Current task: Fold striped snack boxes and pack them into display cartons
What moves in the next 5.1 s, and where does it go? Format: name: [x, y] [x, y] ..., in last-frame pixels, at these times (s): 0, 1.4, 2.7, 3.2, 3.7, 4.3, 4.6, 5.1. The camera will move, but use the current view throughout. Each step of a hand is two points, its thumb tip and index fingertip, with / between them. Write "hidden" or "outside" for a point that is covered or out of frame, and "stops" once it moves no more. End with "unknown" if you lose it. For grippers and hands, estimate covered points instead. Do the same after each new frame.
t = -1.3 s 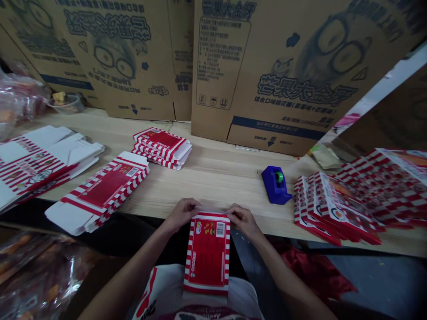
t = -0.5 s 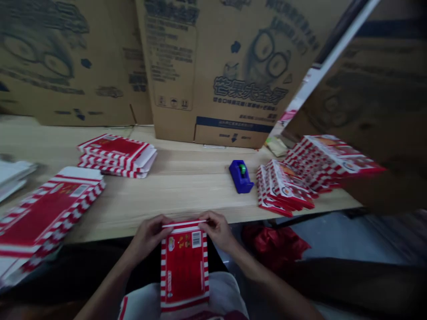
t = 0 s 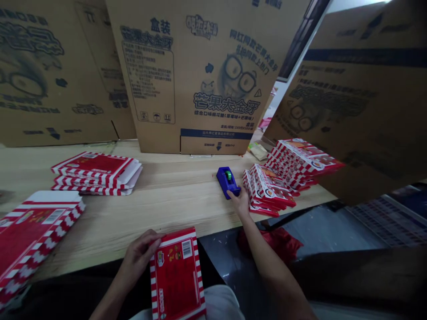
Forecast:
red striped snack box: [177, 277] [154, 276] [95, 156] [94, 161] stops
red striped snack box: [20, 236] [20, 236] [20, 236] outside outside [142, 250] [163, 268] [172, 271]
left hand: [160, 242]/[166, 239] [168, 220]/[169, 223] [43, 225]/[10, 207] [50, 242]/[5, 225] [8, 256]/outside [148, 251]/[139, 225] [149, 236]/[157, 244] [158, 252]/[156, 224]
right hand: [228, 190]/[235, 184] [215, 203]/[216, 208] [97, 143]/[101, 144] [15, 209]/[39, 199] outside [159, 236]/[158, 224] [182, 237]/[179, 230] [191, 226]/[188, 215]

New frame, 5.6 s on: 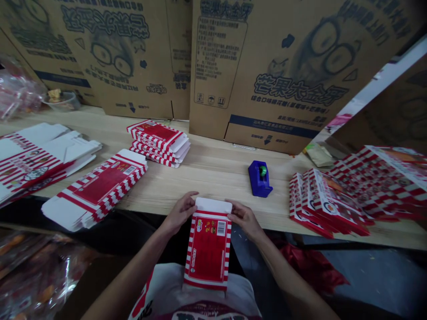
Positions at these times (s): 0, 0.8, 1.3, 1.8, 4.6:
red striped snack box: [209, 246] [209, 249] [212, 253] [205, 237] [166, 120]
left hand: [199, 206]/[201, 200] [203, 213]/[202, 216] [204, 218]/[206, 219] [200, 200]/[199, 198] [124, 185]/[99, 159]
right hand: [227, 216]/[226, 202] [227, 215]/[227, 218] [271, 184]/[267, 184] [270, 193]/[267, 195] unknown

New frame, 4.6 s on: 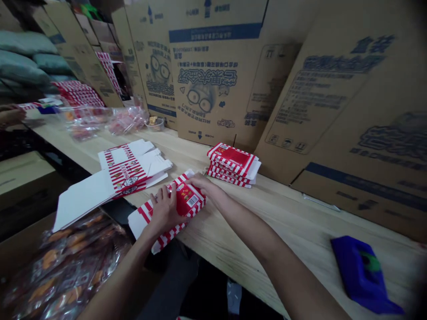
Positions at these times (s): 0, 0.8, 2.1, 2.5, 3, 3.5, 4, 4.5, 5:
red striped snack box: [170, 204] outside outside outside outside outside outside outside [245, 267]
left hand: [188, 215]/[175, 185] [264, 300]/[258, 288] [269, 305]/[263, 301] [269, 300]/[266, 295] [269, 310]/[265, 312] [273, 304]/[270, 292] [283, 277]/[275, 271] [292, 302]/[284, 295] [222, 223]/[218, 217]

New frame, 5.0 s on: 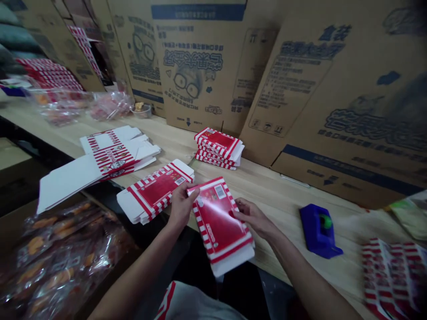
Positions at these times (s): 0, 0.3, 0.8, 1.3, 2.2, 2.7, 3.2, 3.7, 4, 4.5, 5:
red striped snack box: [221, 222] [226, 183] [220, 179] stops
red striped snack box: [157, 188] [157, 188] [160, 187] [172, 180] [245, 284] [247, 292] [247, 301] [249, 300] [248, 307] [253, 307] [247, 279]
left hand: [203, 191]/[201, 188] [181, 192]/[169, 172] [174, 199]/[159, 173] [174, 203]/[158, 171] [242, 249]/[243, 248] [241, 245]/[240, 234] [244, 249]/[242, 246] [247, 245]/[241, 245] [244, 255]/[240, 256] [247, 254]/[245, 253] [243, 232]/[239, 230]
right hand: [235, 208]/[229, 207] [229, 173]/[229, 177] [165, 162]/[169, 166] [199, 175]/[209, 163] [269, 260]/[264, 251] [275, 258]/[270, 250] [274, 266]/[268, 261] [270, 256]/[273, 258] [271, 270]/[270, 272] [338, 240]/[336, 242] [341, 261]/[339, 267]

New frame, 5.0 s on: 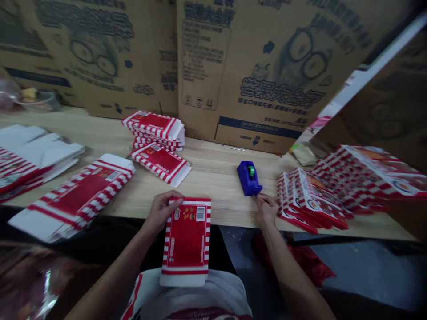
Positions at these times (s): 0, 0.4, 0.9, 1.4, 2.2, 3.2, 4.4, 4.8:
red striped snack box: [187, 238] [174, 248] [174, 214] [172, 165] [158, 168] [155, 155] stops
red striped snack box: [80, 193] [80, 193] [80, 193] [80, 193] [80, 193] [62, 194] [141, 165] [187, 205]
left hand: [182, 202]/[181, 202] [186, 206]/[187, 206] [143, 178]/[147, 180] [133, 164]/[138, 163] [102, 196]/[95, 174] [82, 200]/[46, 167] [138, 185]/[110, 148] [180, 202]/[178, 192]
right hand: [259, 195]/[259, 200] [193, 207]/[199, 210] [173, 186]/[169, 185] [163, 147]/[163, 151] [146, 181]/[144, 155] unknown

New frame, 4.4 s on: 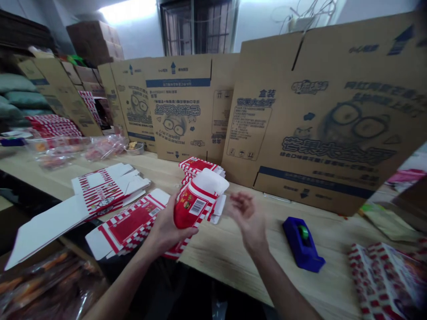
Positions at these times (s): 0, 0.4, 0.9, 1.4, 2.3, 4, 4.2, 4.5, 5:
red striped snack box: [195, 206] [231, 260] [238, 282] outside outside hidden [238, 303] outside outside
left hand: [195, 226]/[182, 191] [229, 255]/[224, 241] [227, 267]/[228, 258] [221, 268]/[222, 252] [224, 269]/[223, 270] unknown
right hand: [223, 208]/[232, 194] [245, 258]/[242, 248] [257, 269]/[254, 268] [257, 274]/[254, 261] [248, 279]/[248, 276] unknown

